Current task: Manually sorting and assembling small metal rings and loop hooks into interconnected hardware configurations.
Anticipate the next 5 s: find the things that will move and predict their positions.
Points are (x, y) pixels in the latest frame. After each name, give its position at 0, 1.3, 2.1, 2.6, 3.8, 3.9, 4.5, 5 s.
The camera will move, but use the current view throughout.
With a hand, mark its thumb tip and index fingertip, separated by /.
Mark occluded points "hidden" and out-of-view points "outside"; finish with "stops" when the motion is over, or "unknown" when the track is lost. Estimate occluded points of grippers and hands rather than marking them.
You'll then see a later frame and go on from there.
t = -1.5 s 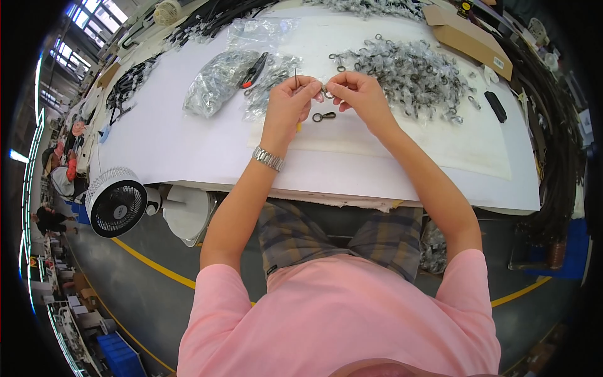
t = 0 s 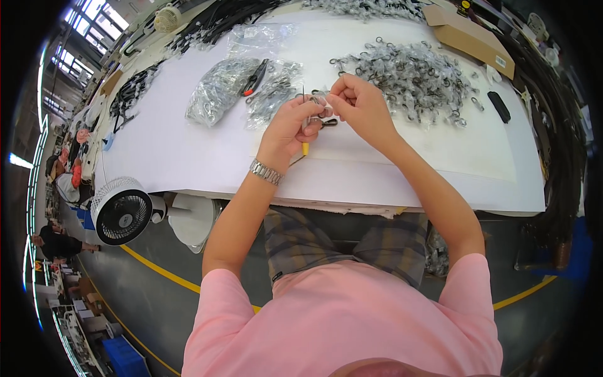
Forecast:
yellow-handled needle tool: (304, 127) (300, 129) (297, 103) (283, 125) (290, 136) (291, 136) (287, 130) (264, 123)
metal snap hook with clear plastic sleeve: (318, 103) (304, 99) (305, 98) (298, 98) (318, 119) (319, 120) (318, 126) (311, 114)
left hand: (321, 107)/(319, 105) (319, 103)/(316, 91) (316, 97)/(319, 89) (290, 89)/(295, 88) (316, 109)/(316, 115) (316, 109)/(316, 115) (311, 108)/(312, 113) (276, 91)/(285, 87)
right hand: (330, 99)/(335, 100) (324, 93)/(317, 92) (334, 93)/(318, 95) (351, 79)/(336, 82) (328, 100)/(317, 105) (328, 101)/(317, 105) (318, 114)/(313, 125) (315, 116)/(313, 127)

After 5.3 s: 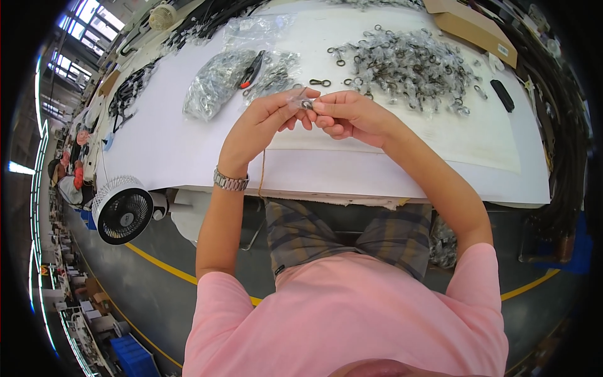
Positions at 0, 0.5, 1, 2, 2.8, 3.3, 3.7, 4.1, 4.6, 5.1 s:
yellow-handled needle tool: (290, 99) hidden hidden (275, 80) (293, 112) (297, 91) (306, 119) (305, 116) (306, 116) (305, 95)
metal snap hook with clear plastic sleeve: hidden (290, 89) (291, 89) (313, 90) (324, 83) (324, 95) (334, 91) (332, 86) (333, 86) (331, 95)
left hand: (296, 103)/(313, 91) (302, 111)/(319, 95) (285, 95)/(285, 88) (296, 81)/(298, 81) (312, 83)/(318, 90) (318, 88)/(320, 94) (326, 93)/(330, 97) (321, 87)/(326, 91) (326, 90)/(334, 95) (322, 91)/(332, 103)
right hand: (315, 103)/(314, 118) (318, 103)/(318, 116) (371, 50)/(353, 54) (323, 87)/(322, 90) (329, 76)/(330, 77) (335, 81)/(339, 85) (340, 72)/(344, 81) (339, 73)/(345, 77) (341, 69)/(346, 72) (337, 82)/(334, 89)

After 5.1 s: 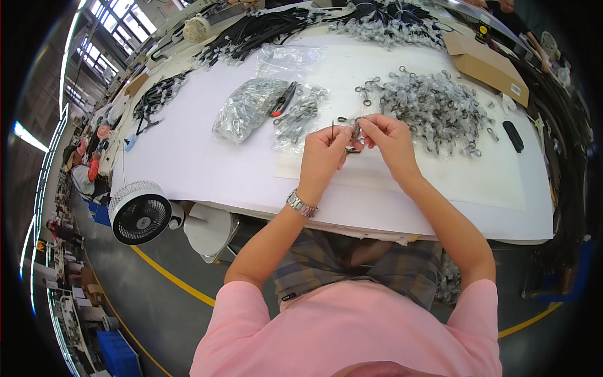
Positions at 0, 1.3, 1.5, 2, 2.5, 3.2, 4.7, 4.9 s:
yellow-handled needle tool: (333, 130) (338, 157) (335, 155) (332, 154) (330, 134) (319, 154) (333, 128) (330, 131)
metal snap hook with clear plastic sleeve: (356, 132) (353, 127) (356, 121) (352, 126) (349, 128) (346, 130) (360, 145) (362, 145)
left hand: (348, 128)/(356, 140) (361, 137)/(366, 141) (356, 133)/(363, 139) (353, 130)/(358, 135) (353, 132)/(360, 139) (339, 128)/(349, 126) (352, 137)/(348, 140) (352, 138)/(347, 142)
right hand: (363, 121)/(358, 126) (370, 111)/(364, 118) (379, 101)/(370, 107) (361, 116)/(349, 123) (373, 109)/(358, 114) (370, 111)/(357, 118) (359, 133)/(355, 145) (365, 130)/(359, 144)

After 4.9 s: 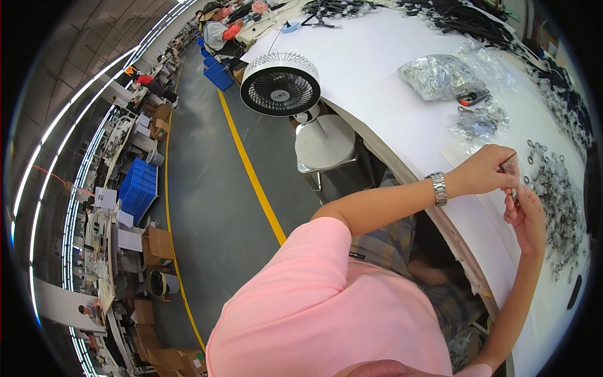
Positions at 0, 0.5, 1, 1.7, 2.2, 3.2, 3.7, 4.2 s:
yellow-handled needle tool: (505, 161) (486, 165) (510, 159) (506, 147) (502, 140) (475, 149) (488, 116) (468, 150)
metal snap hook with clear plastic sleeve: (514, 193) (508, 185) (519, 181) hidden hidden hidden hidden hidden
metal snap hook with clear plastic sleeve: (515, 183) (515, 183) (515, 183) (515, 183) (507, 178) (505, 174) (505, 156) (506, 158)
left hand: (514, 182)/(509, 180) (507, 174)/(511, 174) (508, 191)/(508, 190) (498, 132)/(502, 139) (502, 142)/(497, 140) (470, 150)/(470, 140) (502, 129)/(499, 135) (495, 143)/(492, 148)
right hand: (522, 184)/(511, 189) (520, 188)/(513, 193) (521, 185)/(515, 182) (569, 186)/(561, 174) (504, 190)/(507, 189) (501, 177)/(503, 170) (503, 158)/(504, 152) (499, 153)/(495, 159)

